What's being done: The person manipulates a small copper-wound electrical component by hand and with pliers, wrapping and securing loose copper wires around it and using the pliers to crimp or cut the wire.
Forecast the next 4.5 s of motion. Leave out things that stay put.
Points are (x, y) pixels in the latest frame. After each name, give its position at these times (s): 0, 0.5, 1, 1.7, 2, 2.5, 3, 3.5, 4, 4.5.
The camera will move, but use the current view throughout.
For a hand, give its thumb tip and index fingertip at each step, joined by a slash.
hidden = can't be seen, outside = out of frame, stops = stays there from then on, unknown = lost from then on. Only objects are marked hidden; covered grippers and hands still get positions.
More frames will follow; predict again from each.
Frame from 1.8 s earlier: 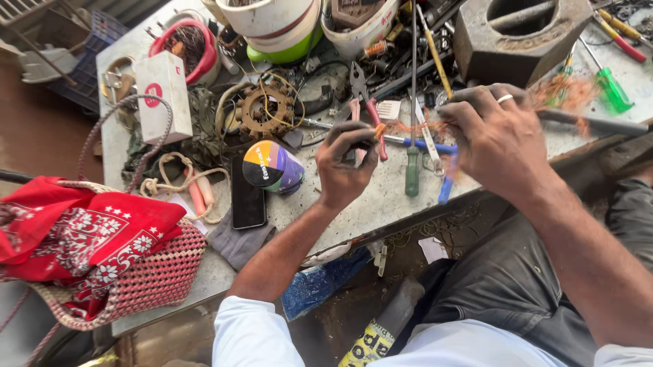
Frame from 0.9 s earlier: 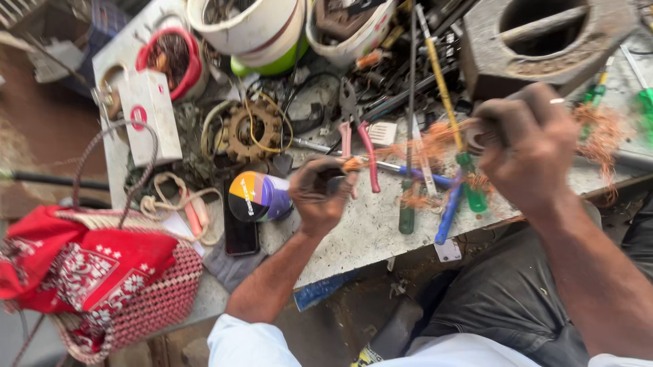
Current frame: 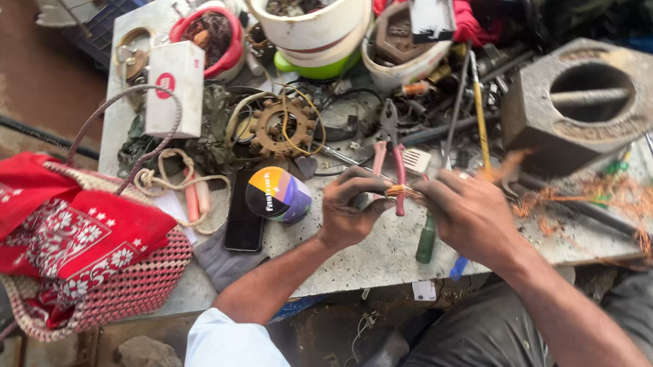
small copper-wound coil: (395, 190) (401, 195) (395, 192) (378, 176) (385, 183) (390, 186) (386, 182) (385, 184) (396, 197) (402, 200)
tangle of thin copper wire: (566, 196) (552, 193) (569, 200) (537, 188) (519, 183) (535, 187) (474, 204) (497, 178) (543, 192) (574, 186)
left hand: (394, 203)/(389, 186) (398, 210)/(393, 193) (393, 208)/(387, 189) (375, 189)/(370, 174) (381, 197)/(375, 184) (386, 199)/(382, 185) (382, 194)/(376, 182) (385, 196)/(379, 188) (394, 207)/(391, 195) (395, 210)/(391, 199)
right hand: (424, 207)/(414, 183) (438, 208)/(432, 194) (447, 191)/(448, 193) (595, 171)/(595, 159) (537, 179)/(552, 153) (421, 190)/(421, 183) (483, 178)/(487, 183) (523, 173)/(512, 161) (424, 192)/(428, 189) (461, 181)/(466, 191)

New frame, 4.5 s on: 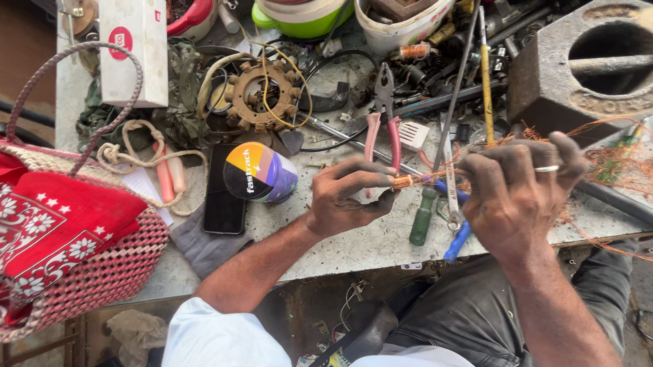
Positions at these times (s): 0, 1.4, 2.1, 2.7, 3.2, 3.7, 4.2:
small copper-wound coil: (402, 182) (396, 179) (383, 171) (401, 185) (394, 172) (393, 172) (398, 183)
tangle of thin copper wire: (597, 168) (612, 175) (547, 170) (583, 179) outside (539, 161) (544, 168)
left hand: (393, 192)/(390, 182) (391, 190)/(388, 178) (376, 183)/(371, 168) (397, 198)/(396, 183) (387, 185)/(386, 168) (383, 185)/(382, 164) (394, 195)/(391, 178)
right hand: (467, 160)/(472, 171) (470, 166)/(470, 168) (620, 172)/(616, 167) (430, 184)/(400, 169) (531, 148)/(513, 158) (560, 174)/(554, 147) (428, 183)/(431, 179)

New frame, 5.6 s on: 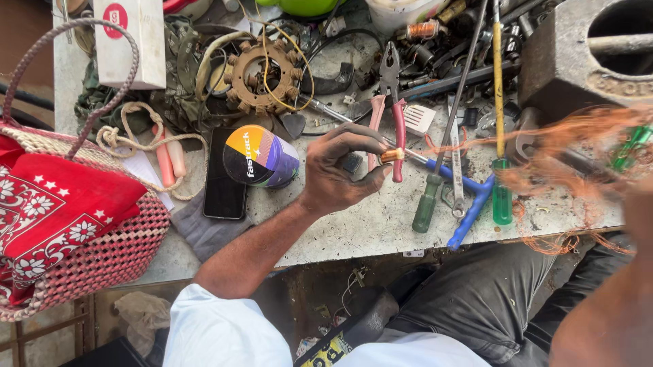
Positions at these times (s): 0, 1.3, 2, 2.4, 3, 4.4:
small copper-wound coil: (392, 155) (388, 149) (404, 177) (401, 175) (394, 165) (383, 158)
tangle of thin copper wire: hidden outside outside outside (651, 179) (545, 178)
left hand: (386, 172)/(381, 153) (382, 165)/(379, 144) (397, 191)/(400, 175) (396, 190)/(398, 172) (385, 180)/(386, 161) (378, 172)/(378, 149)

